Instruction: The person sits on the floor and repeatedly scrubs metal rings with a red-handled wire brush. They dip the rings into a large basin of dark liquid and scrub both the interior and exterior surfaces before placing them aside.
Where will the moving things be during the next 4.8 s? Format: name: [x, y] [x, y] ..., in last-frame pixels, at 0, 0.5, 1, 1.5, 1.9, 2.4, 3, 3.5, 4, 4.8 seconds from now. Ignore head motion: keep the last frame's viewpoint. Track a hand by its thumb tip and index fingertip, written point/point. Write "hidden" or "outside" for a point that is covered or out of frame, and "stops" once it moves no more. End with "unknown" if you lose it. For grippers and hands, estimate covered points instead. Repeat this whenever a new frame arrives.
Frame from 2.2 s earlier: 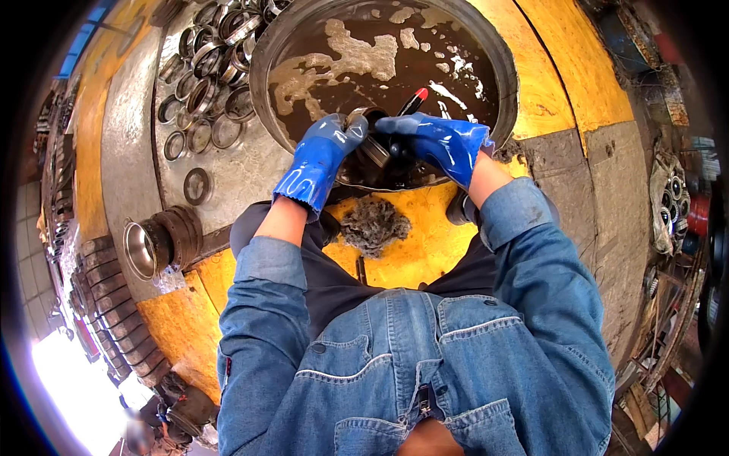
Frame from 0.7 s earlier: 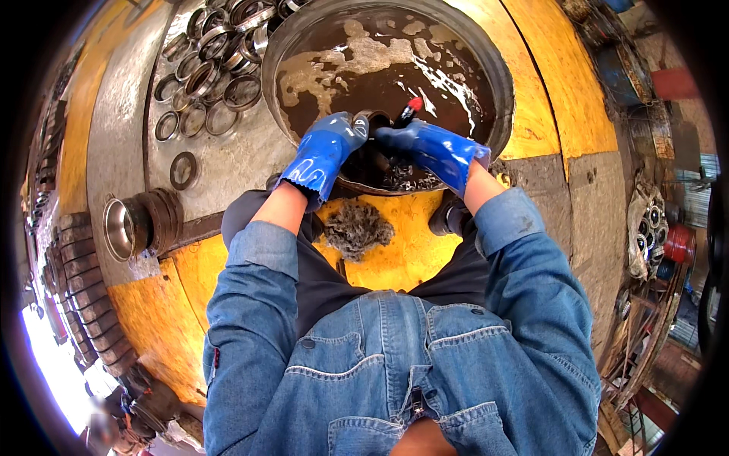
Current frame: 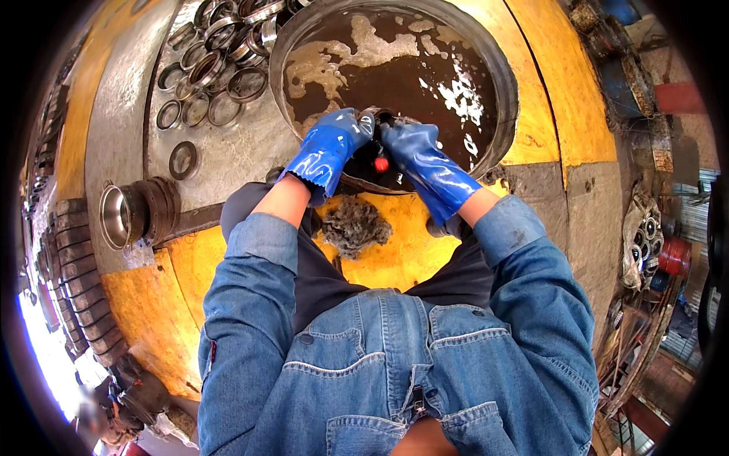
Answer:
red-tipped wire brush: [384, 141] [384, 124] [400, 124] [384, 130] [400, 130] [411, 132] [389, 122] [386, 123] [410, 131] [407, 130]
steel bearing ring: [377, 125] [369, 124] [366, 127] [358, 125] [347, 134] [362, 125] [352, 129] stops
left hand: [369, 113]/[353, 120] [364, 115]/[348, 121] [357, 114]/[344, 121] [360, 124]/[343, 116] [367, 109]/[352, 105] [365, 129]/[344, 114] [365, 117]/[350, 116] [364, 121]/[342, 115] [363, 127]/[334, 117] [358, 126]/[337, 119]
right hand: [385, 141]/[387, 132] [378, 139]/[387, 132] [384, 117]/[385, 130] [372, 140]/[373, 142] [389, 133]/[384, 148] [396, 127]/[391, 146] [380, 136]/[376, 145] [378, 133]/[379, 141] [400, 128]/[384, 139] [394, 124]/[383, 141]

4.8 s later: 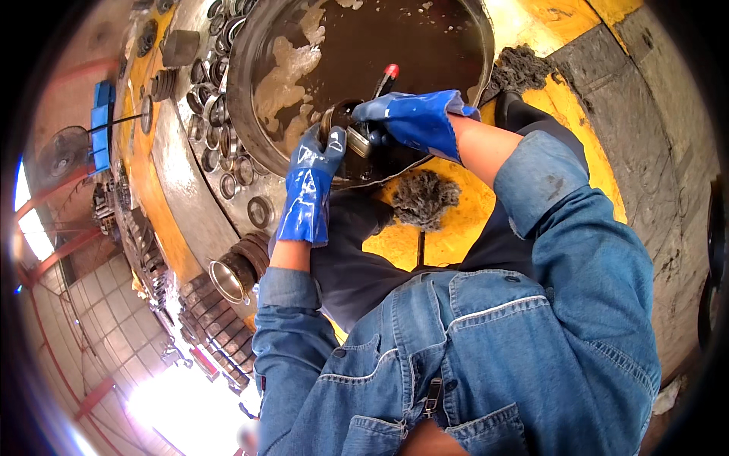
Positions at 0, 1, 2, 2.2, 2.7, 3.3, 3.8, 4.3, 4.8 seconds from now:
red-tipped wire brush: [375, 106] [342, 127] [373, 101] [367, 106] [372, 102] [356, 110] [351, 134] [370, 107] [402, 70]
steel bearing ring: [342, 125] [339, 127] [345, 122] [340, 142] [346, 121] [345, 125] [338, 139] [348, 139] [365, 130]
left hand: [338, 128]/[326, 128] [339, 127]/[335, 130] [347, 119]/[346, 124] [344, 115]/[332, 118] [344, 128]/[317, 129] [346, 118]/[334, 117] [336, 123]/[331, 132] [331, 121]/[310, 117] [345, 147]/[345, 123]
right hand: [355, 112]/[360, 132] [345, 142]/[354, 132] [358, 110]/[366, 128] [353, 115]/[362, 133] [362, 115]/[362, 129] [358, 134]/[368, 136] [356, 135]/[354, 119] [364, 127]/[375, 139] [389, 74]/[408, 75]

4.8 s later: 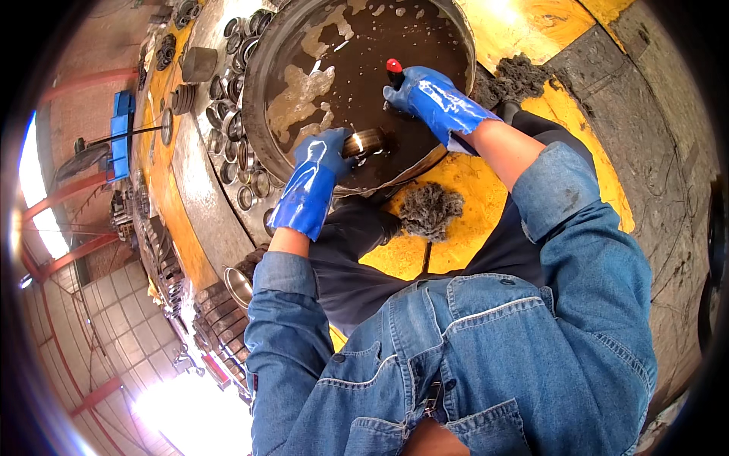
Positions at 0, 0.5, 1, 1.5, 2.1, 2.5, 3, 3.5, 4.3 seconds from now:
red-tipped wire brush: [396, 87] [387, 97] [363, 73] [383, 94] [342, 116] [382, 88] [354, 148] [357, 138] [365, 127]
steel bearing ring: [362, 144] [357, 148] [356, 151] [356, 151] [354, 150] [349, 145] stops
left hand: [347, 160]/[347, 138] [334, 148]/[340, 119] [293, 107]/[326, 102] [338, 135]/[334, 140] [348, 153]/[345, 145] [347, 152]/[344, 141] [311, 133]/[330, 137] [334, 135]/[341, 143] [339, 138]/[342, 147]
right hand: [383, 91]/[403, 91] [378, 107]/[392, 105] [338, 78]/[352, 91] [368, 99]/[383, 92] [324, 127]/[333, 130] [368, 92]/[386, 98] [343, 165]/[342, 158] [353, 136]/[358, 124] [353, 144]/[370, 148]

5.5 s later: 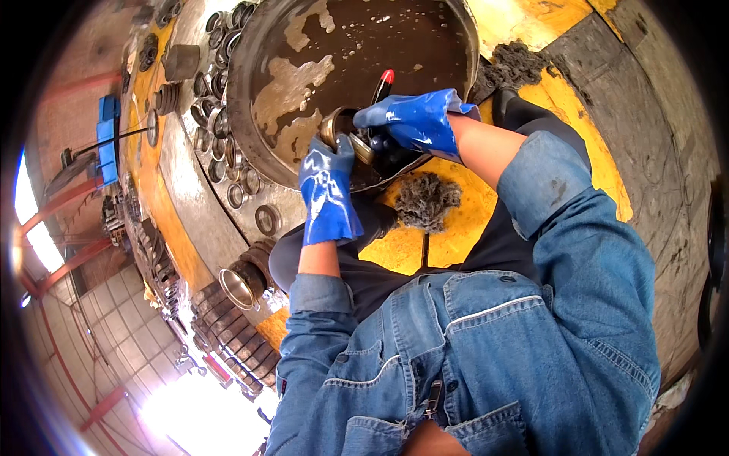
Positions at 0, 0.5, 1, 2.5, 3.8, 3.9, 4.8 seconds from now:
red-tipped wire brush: [374, 112] [357, 129] [357, 123] [356, 137] [432, 103] stops
steel bearing ring: [343, 131] [348, 140] [347, 141] [333, 148] [365, 139] [365, 139] [356, 146]
left hand: [343, 133]/[323, 144] [343, 122]/[325, 120] [337, 124]/[336, 119] [331, 133]/[322, 145] [349, 138]/[349, 140] stops
right hand: [356, 119]/[365, 138] [357, 141]/[366, 137] [354, 135]/[365, 130] [357, 134]/[357, 120] [411, 109]/[423, 103] [412, 109]/[424, 103] [412, 114]/[429, 106]

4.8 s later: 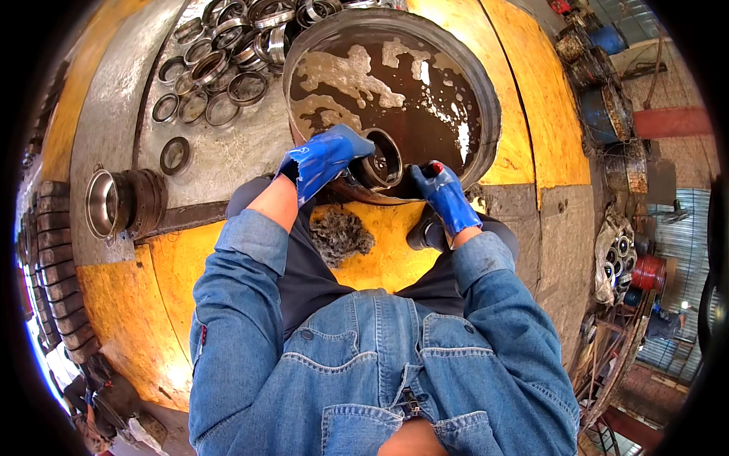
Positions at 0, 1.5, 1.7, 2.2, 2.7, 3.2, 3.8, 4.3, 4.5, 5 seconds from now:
red-tipped wire brush: [429, 171] [430, 171] [430, 171] [429, 171] [431, 171] [431, 171] [422, 168] [418, 169] [417, 164] [459, 129]
steel bearing ring: [378, 158] [378, 159] [378, 159] [378, 159] [379, 159] [382, 160] [333, 11] hidden hidden hidden
left hand: [374, 149]/[360, 148] [375, 149]/[359, 149] [373, 149]/[357, 147] [374, 148]/[360, 147] [374, 149]/[360, 147] [376, 150]/[368, 154] [313, 17]/[323, 24] [380, 147]/[372, 146] [376, 147]/[366, 146] [385, 158]/[362, 129]
right hand: [414, 169]/[422, 172] [413, 168]/[421, 172] [413, 169]/[421, 172] [413, 169]/[420, 172] [414, 169]/[420, 171] [414, 167]/[422, 173] [410, 165]/[420, 172] [408, 164]/[417, 169] [409, 161]/[416, 167] [455, 123]/[451, 131]

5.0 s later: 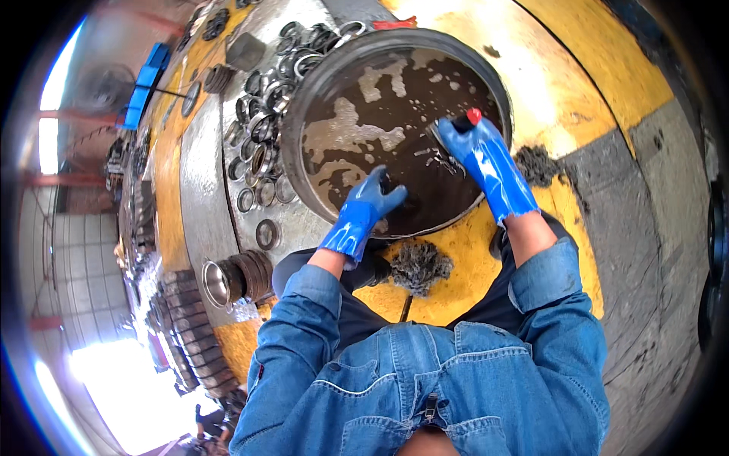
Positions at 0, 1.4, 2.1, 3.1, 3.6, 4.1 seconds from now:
red-tipped wire brush: [454, 127] [497, 101] [502, 103] [489, 98] [423, 147] [436, 152]
left hand: [404, 190]/[381, 169] [447, 143]/[452, 117] [466, 153]/[467, 152] [404, 141]/[405, 142] [377, 179]/[378, 179] [384, 200]/[371, 180]
right hand: [441, 125]/[451, 131] [480, 96]/[486, 106] [491, 96]/[495, 107] [481, 99]/[483, 112] [411, 146]/[419, 154] [423, 157]/[434, 154]

